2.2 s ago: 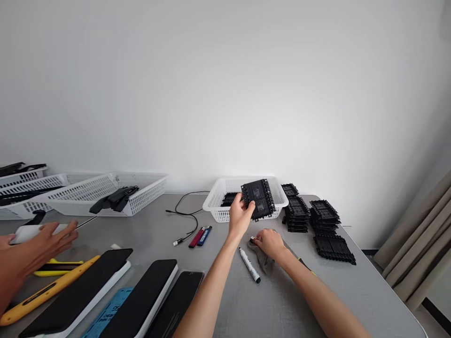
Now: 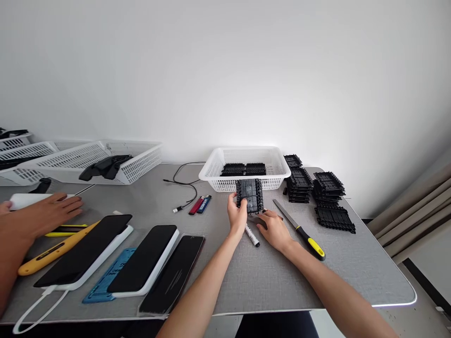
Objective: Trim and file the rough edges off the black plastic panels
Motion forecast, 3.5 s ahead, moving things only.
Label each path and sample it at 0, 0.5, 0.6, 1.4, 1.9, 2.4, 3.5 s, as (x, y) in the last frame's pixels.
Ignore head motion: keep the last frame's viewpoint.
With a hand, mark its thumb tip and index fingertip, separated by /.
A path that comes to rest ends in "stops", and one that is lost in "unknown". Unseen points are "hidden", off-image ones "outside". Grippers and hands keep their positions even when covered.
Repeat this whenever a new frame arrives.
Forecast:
black plastic panel: (249, 196) (256, 198) (258, 201) (264, 207) (250, 199) (259, 203) (267, 208)
grey sandpaper piece: (257, 221) (273, 199) (272, 201) (276, 195) (262, 204) (276, 201) (273, 197)
left hand: (244, 199)/(240, 194) (251, 200)/(247, 195) (255, 199)/(255, 196) (251, 196)/(269, 198) (236, 192)/(252, 193) (246, 192)/(262, 194) (263, 197)/(273, 194)
right hand: (260, 225)/(255, 219) (278, 204)/(274, 191) (275, 205)/(270, 193) (279, 206)/(274, 187) (268, 216)/(262, 199) (282, 206)/(278, 187) (279, 208)/(274, 192)

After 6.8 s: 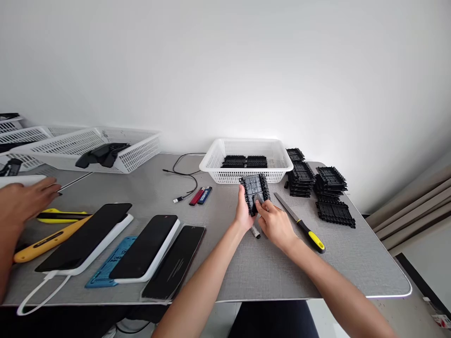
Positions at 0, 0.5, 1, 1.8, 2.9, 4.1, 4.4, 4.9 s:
black plastic panel: (255, 193) (257, 194) (261, 195) (266, 205) (270, 204) (270, 206) (264, 198) (263, 197)
grey sandpaper piece: (257, 203) (271, 197) (263, 197) (271, 196) (274, 191) (270, 187) (262, 203) (266, 208)
left hand: (241, 185)/(259, 189) (245, 184)/(263, 186) (248, 186)/(265, 185) (264, 194)/(280, 194) (264, 192)/(278, 189) (263, 193)/(280, 194) (249, 187)/(269, 189) (250, 188)/(271, 190)
right hand: (263, 216)/(255, 202) (278, 203)/(270, 193) (267, 211)/(260, 198) (274, 203)/(267, 191) (277, 200)/(272, 189) (274, 201)/(268, 186) (267, 213)/(256, 206) (274, 208)/(266, 207)

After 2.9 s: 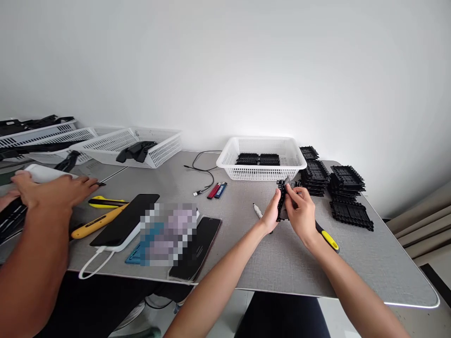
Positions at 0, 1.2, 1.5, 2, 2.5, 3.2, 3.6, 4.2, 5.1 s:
black plastic panel: (283, 200) (283, 203) (277, 194) (276, 193) (282, 205) (272, 192) (276, 203) (268, 192) (277, 196)
grey sandpaper piece: (287, 188) (284, 184) (275, 198) (279, 204) (280, 185) (269, 212) (276, 185) (284, 197) (292, 187)
left hand: (277, 188)/(291, 186) (276, 189)/(293, 191) (262, 183)/(282, 186) (264, 184)/(284, 187) (278, 191)/(292, 195) (263, 184)/(274, 189) (272, 187)/(288, 192) (258, 179)/(276, 186) (279, 189)/(277, 186)
right hand: (290, 196)/(285, 185) (287, 198)/(282, 182) (279, 209)/(269, 202) (287, 205)/(279, 202) (285, 201)/(276, 187) (276, 218)/(265, 219) (285, 201)/(277, 186) (291, 204)/(280, 193) (296, 196)/(288, 183)

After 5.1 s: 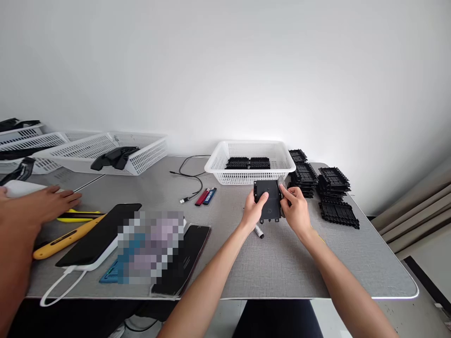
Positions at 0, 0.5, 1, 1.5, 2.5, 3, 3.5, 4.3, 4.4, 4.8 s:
black plastic panel: (268, 200) (255, 194) (272, 202) (254, 192) (260, 196) (270, 210) (265, 199) (262, 194) (258, 193) (267, 188)
grey sandpaper piece: (282, 191) (274, 200) (288, 183) (266, 209) (267, 208) (273, 190) (265, 202) (279, 197) (282, 195) (284, 196)
left hand: (269, 193)/(267, 189) (256, 186)/(254, 185) (271, 194)/(269, 189) (252, 185)/(250, 184) (251, 186)/(256, 186) (253, 190)/(269, 189) (243, 186)/(261, 183) (251, 186)/(256, 186) (254, 186)/(256, 187) (272, 197)/(270, 191)
right hand: (286, 199)/(279, 186) (278, 207)/(267, 200) (296, 194)/(289, 180) (275, 214)/(262, 213) (279, 210)/(266, 210) (278, 207)/(266, 194) (280, 210)/(267, 205) (286, 203)/(275, 192) (288, 200)/(281, 188) (281, 196)/(283, 188)

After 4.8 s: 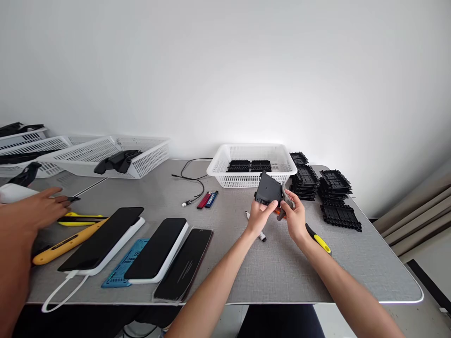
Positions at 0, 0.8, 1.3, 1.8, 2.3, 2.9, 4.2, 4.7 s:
black plastic panel: (268, 191) (273, 202) (281, 199) (278, 218) (271, 205) (256, 196) (254, 193) (268, 202)
grey sandpaper piece: (286, 198) (289, 193) (302, 188) (291, 191) (286, 195) (271, 203) (276, 209) (276, 225)
left hand: (275, 200)/(272, 194) (262, 192)/(272, 197) (282, 205)/(282, 200) (283, 217)/(281, 205) (278, 205)/(273, 196) (263, 196)/(257, 191) (263, 196)/(256, 190) (258, 207)/(260, 209)
right hand: (283, 199)/(284, 191) (292, 198)/(289, 191) (301, 191)/(302, 185) (292, 193)/(290, 187) (287, 200)/(281, 190) (279, 213)/(268, 211) (286, 206)/(278, 211) (282, 196)/(273, 197)

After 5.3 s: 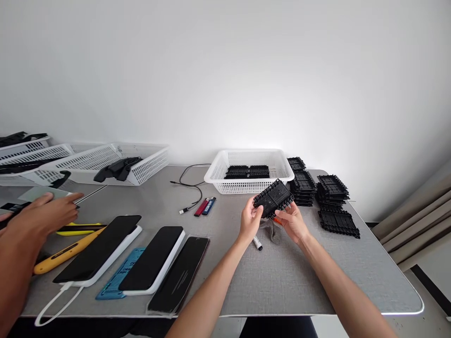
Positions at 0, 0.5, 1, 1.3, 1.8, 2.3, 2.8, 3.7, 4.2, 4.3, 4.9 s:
black plastic panel: (273, 198) (269, 209) (243, 196) (245, 197) (257, 204) (274, 211) (267, 208) (268, 202) (268, 205) stops
white marker pen: (256, 241) (256, 241) (251, 236) (264, 220) (293, 205) (299, 204) (295, 205) (295, 206) (288, 212) (286, 212) (283, 212)
left hand: (265, 205)/(262, 195) (253, 199)/(255, 194) (238, 195)/(238, 194) (238, 195)/(238, 192) (254, 200)/(255, 201) (273, 217)/(269, 201) (260, 205)/(261, 202) (259, 201)/(263, 201) (258, 204)/(263, 203) stops
right hand: (278, 210)/(282, 198) (282, 204)/(284, 204) (255, 235)/(256, 225) (267, 226)/(260, 215) (286, 206)/(291, 203) (288, 204)/(295, 203) (284, 203)/(291, 205) (289, 203)/(293, 202) (281, 209)/(282, 217) (279, 209)/(281, 217) (275, 211)/(279, 218)

